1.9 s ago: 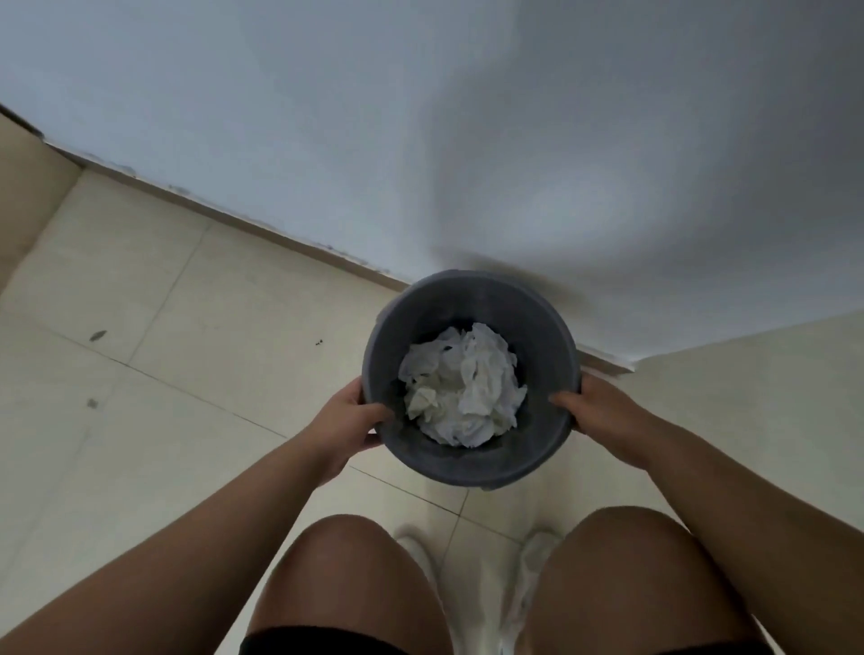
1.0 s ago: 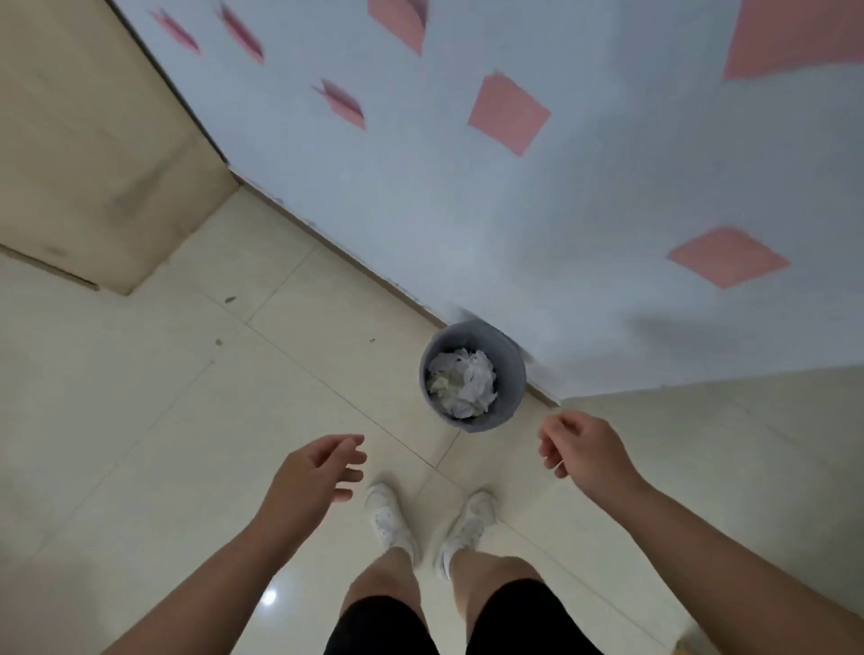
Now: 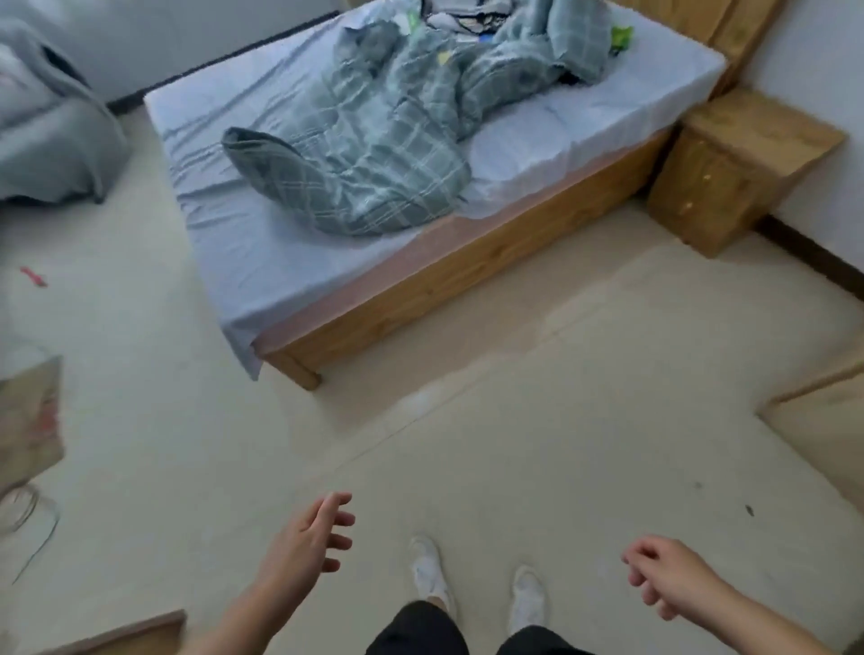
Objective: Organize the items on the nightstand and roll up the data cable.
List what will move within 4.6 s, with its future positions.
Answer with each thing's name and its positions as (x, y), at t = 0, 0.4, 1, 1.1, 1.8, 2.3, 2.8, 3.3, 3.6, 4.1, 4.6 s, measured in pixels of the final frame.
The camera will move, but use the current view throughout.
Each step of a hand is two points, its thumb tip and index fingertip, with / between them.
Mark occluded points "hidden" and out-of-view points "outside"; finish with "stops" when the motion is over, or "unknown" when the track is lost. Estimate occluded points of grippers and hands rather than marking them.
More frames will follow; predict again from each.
left hand: (329, 497)/(349, 500) outside (16, 563)/(32, 554) (2, 532)/(17, 523) outside outside outside outside outside outside outside
right hand: (637, 570)/(637, 583) (399, 457)/(396, 468) (269, 420)/(271, 430) (256, 405)/(259, 413) (29, 260)/(31, 267) (80, 235)/(77, 238) outside (27, 102)/(26, 107) (55, 93)/(52, 96) (40, 18)/(37, 21) (99, 24)/(95, 27)

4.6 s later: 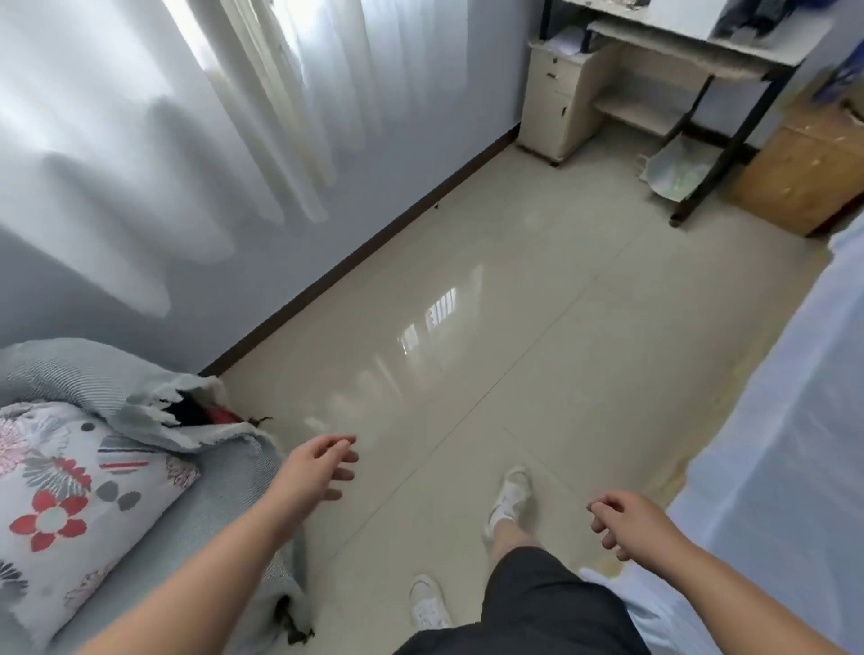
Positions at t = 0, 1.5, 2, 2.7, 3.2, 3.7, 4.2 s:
brown glasses case: hidden (863, 111) (863, 111) (863, 111) (863, 111) (858, 108) outside
left hand: (342, 444)/(356, 441) (731, 74)/(740, 77) (774, 59)/(784, 62) outside outside outside/(841, 104) outside/(855, 93)
right hand: (598, 512)/(591, 523) (847, 184)/(837, 187) outside outside outside outside outside

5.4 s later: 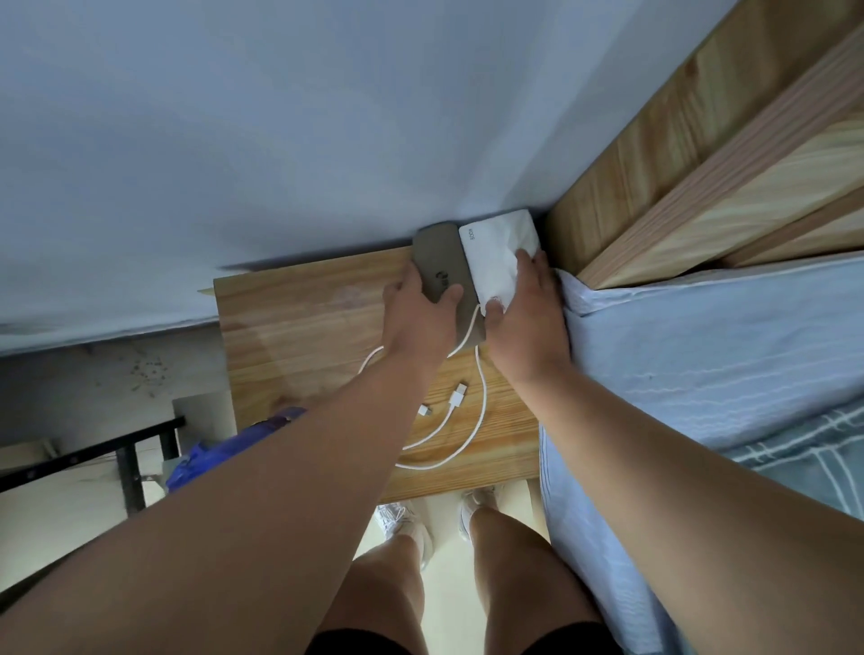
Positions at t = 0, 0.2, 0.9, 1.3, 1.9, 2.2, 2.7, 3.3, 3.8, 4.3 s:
blue water bottle: (229, 447) (229, 447) (229, 447) (239, 445) (313, 265) (358, 256) (234, 290) stops
white data cable: (445, 412) (445, 412) (383, 434) (368, 438) (356, 479) (378, 473) outside hidden hidden hidden
left hand: (455, 284)/(423, 270) (454, 288)/(432, 279) (328, 509)/(221, 481) (308, 436)/(261, 422) (387, 297)/(348, 268) (418, 288)/(367, 246) (347, 385)/(400, 377) outside unknown
right hand: (498, 298)/(525, 250) (495, 308)/(522, 250) (472, 354)/(471, 338) (471, 365)/(464, 354) (447, 462)/(437, 464) (455, 466)/(452, 469) (443, 508)/(440, 523) unknown

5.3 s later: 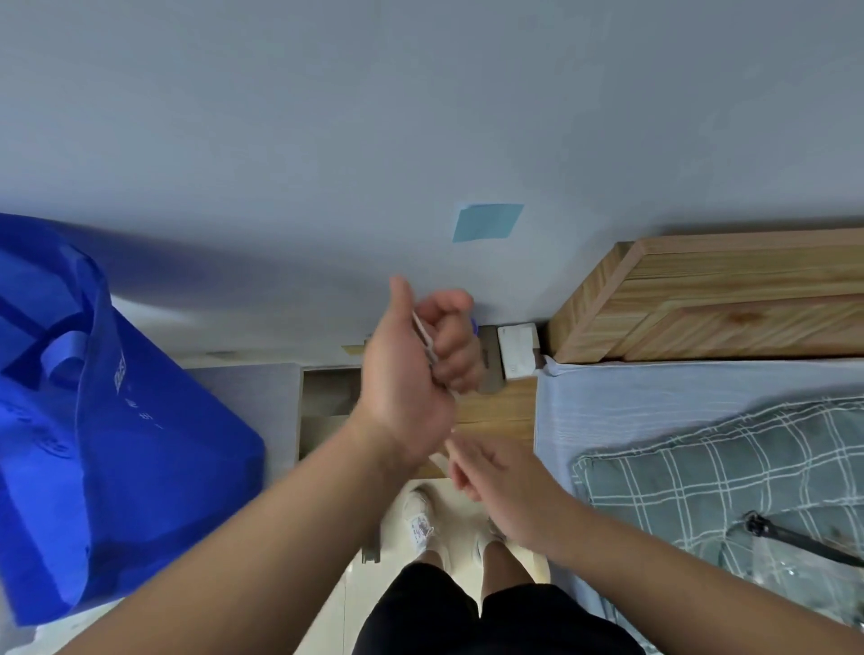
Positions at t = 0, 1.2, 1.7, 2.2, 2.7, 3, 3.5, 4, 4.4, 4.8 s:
white data cable: (427, 340) (464, 418) (472, 460) (502, 434) (503, 464) (507, 464) (506, 449) (508, 445) (503, 440) (496, 422)
left hand: (404, 275)/(468, 310) (499, 394)/(497, 474) (533, 418)/(505, 467) (572, 457)/(541, 496) (529, 451)/(514, 470) (499, 405)/(504, 453) (493, 394)/(504, 434) (501, 395)/(512, 422) (487, 386)/(505, 419) (473, 379)/(501, 401)
right hand: (445, 437)/(465, 495) (494, 437)/(517, 449) (493, 398)/(497, 424) (510, 408)/(520, 428) (506, 415)/(514, 437) (511, 412)/(496, 420) (514, 411)/(489, 424) (528, 466)/(505, 429) (498, 449)/(492, 381) (504, 435)/(510, 394)

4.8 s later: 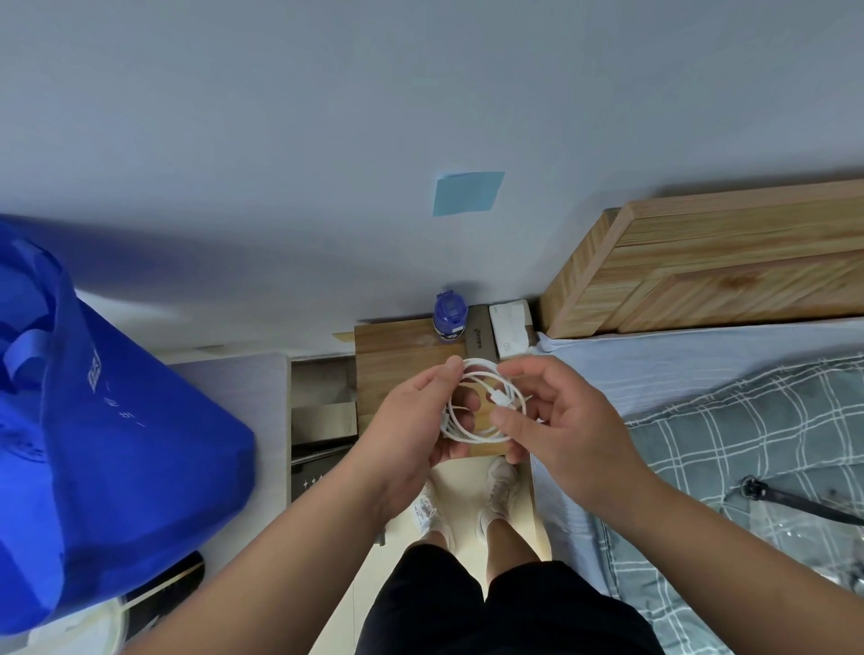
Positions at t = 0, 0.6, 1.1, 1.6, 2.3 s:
white data cable: (483, 401) (473, 432) (466, 402) (449, 391) (445, 361)
left hand: (459, 358)/(488, 379) (466, 407)/(481, 389) (454, 416)/(442, 387) (439, 397)/(440, 394) (443, 371)/(432, 361)
right hand: (491, 413)/(496, 371) (482, 414)/(474, 365) (473, 429)/(466, 421) (462, 402)/(459, 410) (455, 380)/(456, 372)

